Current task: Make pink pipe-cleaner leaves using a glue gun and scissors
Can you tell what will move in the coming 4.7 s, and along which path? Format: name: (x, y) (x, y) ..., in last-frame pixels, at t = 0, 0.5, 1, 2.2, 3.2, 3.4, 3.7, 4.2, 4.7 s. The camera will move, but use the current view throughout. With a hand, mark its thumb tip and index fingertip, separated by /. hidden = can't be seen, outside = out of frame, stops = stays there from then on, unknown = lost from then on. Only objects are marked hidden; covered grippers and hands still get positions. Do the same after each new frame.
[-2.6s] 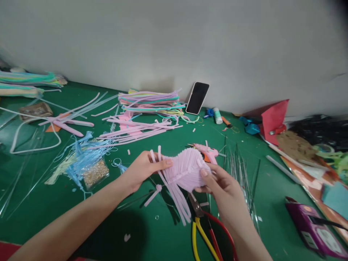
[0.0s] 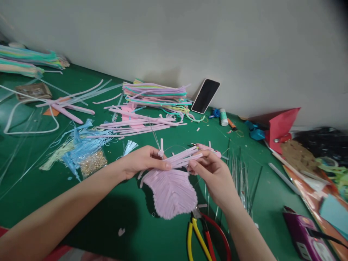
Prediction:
pink pipe-cleaner leaf: (171, 191) (173, 197) (172, 182) (173, 186) stops
pink glue gun: (212, 152) (212, 152) (212, 154) (222, 164) stops
right hand: (190, 163)/(193, 161) (185, 163)/(187, 163) (202, 160)/(216, 163) (213, 168)/(221, 175) (214, 170)/(223, 181) stops

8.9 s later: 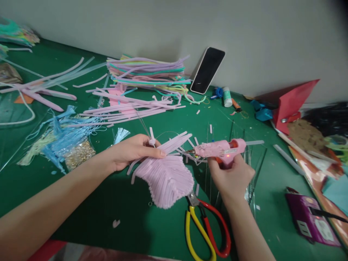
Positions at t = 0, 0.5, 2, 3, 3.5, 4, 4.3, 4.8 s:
pink pipe-cleaner leaf: (166, 179) (166, 178) (168, 192) (169, 181) (170, 177) (172, 181) (172, 179) (172, 175)
pink glue gun: (222, 150) (219, 151) (231, 143) stops
left hand: (169, 156)/(162, 154) (169, 156)/(162, 154) (173, 167)/(167, 166) (169, 161)/(164, 160) (169, 161)/(163, 160) (173, 161)/(164, 161) (172, 160)/(162, 159) (172, 160)/(163, 157)
right hand: (212, 156)/(223, 166) (210, 156)/(221, 164) (193, 147)/(191, 147) (195, 154)/(197, 148) (196, 150)/(197, 146) (198, 151)/(199, 148) (197, 153)/(198, 149) (191, 159)/(197, 151)

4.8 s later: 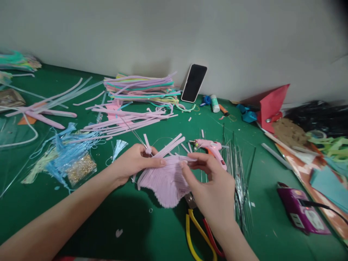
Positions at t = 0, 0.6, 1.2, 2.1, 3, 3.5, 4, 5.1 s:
pink pipe-cleaner leaf: (168, 180) (168, 175) (173, 191) (169, 189) (170, 193) (172, 191) (171, 193) (172, 195)
left hand: (167, 166)/(159, 164) (170, 162)/(162, 163) (171, 172)/(158, 169) (171, 172)/(162, 170) (173, 176)/(169, 171) (173, 174)/(167, 172) (173, 175)/(165, 172) (172, 176)/(169, 173)
right hand: (184, 164)/(189, 156) (181, 163)/(178, 157) (194, 160)/(181, 161) (179, 164)/(180, 166) (175, 167)/(175, 169) (191, 161)/(183, 165) (182, 168)/(182, 172) (194, 163)/(193, 167)

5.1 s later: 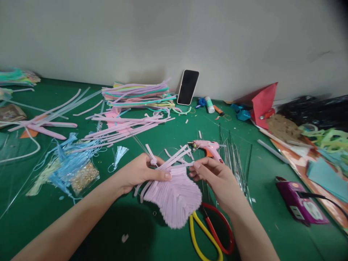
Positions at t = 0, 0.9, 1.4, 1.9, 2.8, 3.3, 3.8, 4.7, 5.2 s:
pink pipe-cleaner leaf: (174, 196) (167, 189) (171, 202) (172, 199) (173, 196) (173, 194) (173, 195) (172, 193) (182, 171)
left hand: (173, 178)/(170, 175) (171, 175)/(169, 174) (170, 181)/(168, 177) (171, 180)/(168, 177) (173, 178)/(167, 177) (171, 182)/(167, 177) (171, 183)/(167, 177) (172, 179)/(167, 175) (168, 164)/(165, 166)
right hand: (193, 163)/(193, 168) (185, 179)/(181, 178) (194, 166)/(190, 163) (179, 170)/(178, 170) (181, 169)/(180, 173) (181, 167)/(180, 171) (178, 167)/(179, 177) (181, 166)/(181, 173) (198, 158)/(196, 166)

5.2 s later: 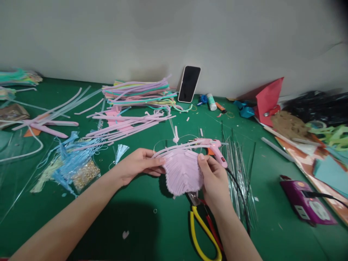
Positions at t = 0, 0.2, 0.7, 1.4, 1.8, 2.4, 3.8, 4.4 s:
pink pipe-cleaner leaf: (182, 170) (181, 170) (182, 166) (177, 165) (176, 163) (180, 167) (157, 138) (158, 137)
left hand: (168, 162)/(166, 164) (167, 163)/(163, 166) (168, 160)/(164, 157) (164, 152)/(160, 158) (159, 145)/(160, 153) (168, 152)/(165, 158) (154, 152)/(167, 140) (161, 148)/(159, 150)
right hand: (199, 156)/(197, 164) (197, 157)/(194, 166) (202, 156)/(199, 167) (196, 158)/(194, 167) (193, 159)/(191, 161) (188, 160)/(187, 155) (167, 160)/(167, 161) (170, 160)/(169, 164)

